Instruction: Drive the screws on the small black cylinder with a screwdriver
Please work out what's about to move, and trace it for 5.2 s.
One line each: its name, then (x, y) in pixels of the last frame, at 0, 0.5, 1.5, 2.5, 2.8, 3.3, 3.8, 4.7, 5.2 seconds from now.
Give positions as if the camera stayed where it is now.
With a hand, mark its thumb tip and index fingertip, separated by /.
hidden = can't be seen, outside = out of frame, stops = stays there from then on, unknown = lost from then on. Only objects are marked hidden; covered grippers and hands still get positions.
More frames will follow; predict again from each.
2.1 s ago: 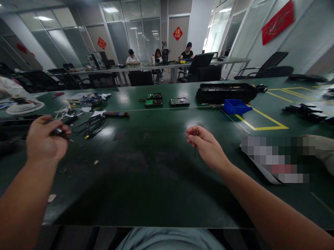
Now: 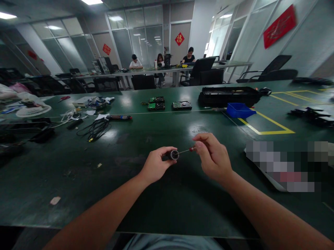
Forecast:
small red-handled screwdriver: (192, 149) (189, 148) (190, 146) (189, 143) (192, 143) (190, 143) (189, 149) (190, 143) (186, 146)
left hand: (176, 162)/(178, 149) (174, 160)/(175, 147) (173, 158)/(176, 146) (172, 157)/(175, 145) (173, 158)/(178, 148) (172, 158)/(174, 146) stops
right hand: (197, 143)/(192, 142) (191, 141)/(188, 143) (193, 138)/(192, 145) (194, 135)/(190, 139) (198, 131)/(194, 138) (194, 136)/(191, 140) (191, 146)/(187, 147) (196, 132)/(192, 138) (190, 143)/(187, 142)

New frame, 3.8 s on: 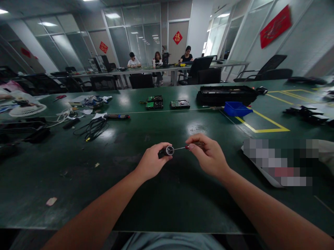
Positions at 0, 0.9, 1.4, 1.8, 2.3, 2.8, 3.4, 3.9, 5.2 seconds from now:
small black cylinder: (166, 151) (167, 150) (166, 150) (165, 149) (165, 151) (165, 152) (165, 153) (163, 148) (158, 156)
small black round insert: hidden hidden hidden hidden hidden hidden (171, 153) (169, 168) hidden
left hand: (170, 156)/(173, 145) (169, 155)/(173, 144) (169, 155)/(172, 144) (167, 154)/(171, 144) (168, 156)/(171, 146) (168, 156)/(172, 146) (168, 157)/(172, 147) (167, 153)/(168, 143) (167, 160)/(167, 159)
right hand: (189, 144)/(186, 145) (194, 131)/(190, 136) (188, 141)/(185, 141) (187, 143)/(185, 142) (193, 138)/(190, 139) (191, 140)/(188, 141) (191, 139)/(188, 142) (192, 137)/(188, 141) (189, 138)/(187, 141)

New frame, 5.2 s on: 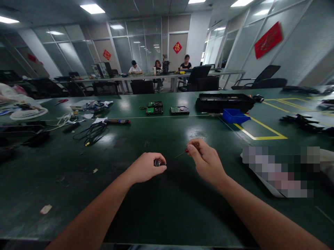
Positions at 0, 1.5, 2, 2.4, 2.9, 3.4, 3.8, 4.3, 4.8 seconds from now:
small black cylinder: hidden hidden hidden hidden (132, 138) (161, 154) (161, 157) stops
right hand: (188, 145)/(186, 148) (186, 145)/(184, 149) (186, 145)/(185, 149) (185, 146)/(183, 148) (181, 149)/(178, 148) (191, 143)/(188, 149) (195, 141)/(188, 141) (192, 141)/(186, 142) (186, 148)/(183, 148)

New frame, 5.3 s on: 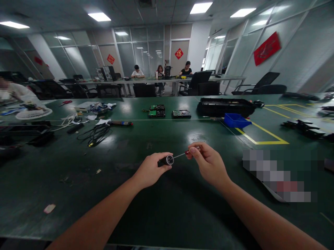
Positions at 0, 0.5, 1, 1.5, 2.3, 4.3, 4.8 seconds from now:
small red-handled screwdriver: (187, 153) (187, 157) (190, 150) (194, 145) (199, 142) (193, 146) (192, 147)
left hand: (170, 167)/(173, 155) (171, 168)/(175, 159) (171, 167)/(175, 157) (166, 159)/(167, 151) (225, 240)/(226, 222) unknown
right hand: (190, 149)/(187, 150) (188, 152)/(186, 155) (195, 142)/(191, 147) (202, 141)/(198, 142) (208, 139)/(203, 139) (200, 142)/(195, 142) (199, 142)/(194, 142)

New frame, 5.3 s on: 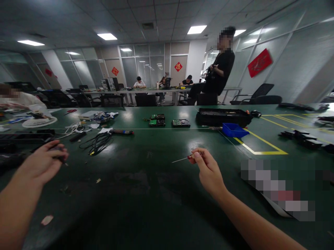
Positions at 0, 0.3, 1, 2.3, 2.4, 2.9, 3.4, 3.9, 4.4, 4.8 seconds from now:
small red-handled screwdriver: (189, 158) (189, 159) (189, 160) (189, 165) (189, 165) (189, 166) (189, 161) stops
small black cylinder: hidden (127, 150) (169, 172) (169, 173) (169, 173) (169, 173) (170, 174) (168, 172) (167, 172) (161, 166)
right hand: (195, 153)/(191, 153) (194, 155)/(190, 153) (194, 156)/(191, 155) (190, 159)/(189, 163) (189, 158)/(189, 162) (191, 157)/(188, 160) (194, 150)/(190, 157) (193, 154)/(189, 158) (190, 157)/(188, 161) (189, 156)/(188, 160)

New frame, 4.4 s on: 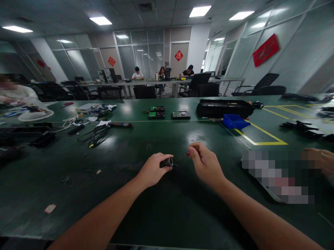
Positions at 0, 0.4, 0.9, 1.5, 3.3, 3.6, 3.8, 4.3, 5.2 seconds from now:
small black cylinder: (167, 162) (161, 157) (172, 171) (168, 165) hidden hidden hidden hidden hidden
small black cylinder: hidden hidden hidden hidden hidden hidden hidden (58, 154) (162, 163)
left hand: (171, 168)/(174, 157) (168, 159)/(167, 154) (176, 174)/(176, 168) (177, 167)/(178, 165) unknown
right hand: (190, 148)/(188, 152) (190, 147)/(188, 151) (190, 147)/(188, 151) (189, 148)/(187, 151) (187, 148)/(185, 152) (187, 148)/(185, 152) (187, 148)/(184, 152) (187, 148)/(184, 152) (184, 151)/(182, 156)

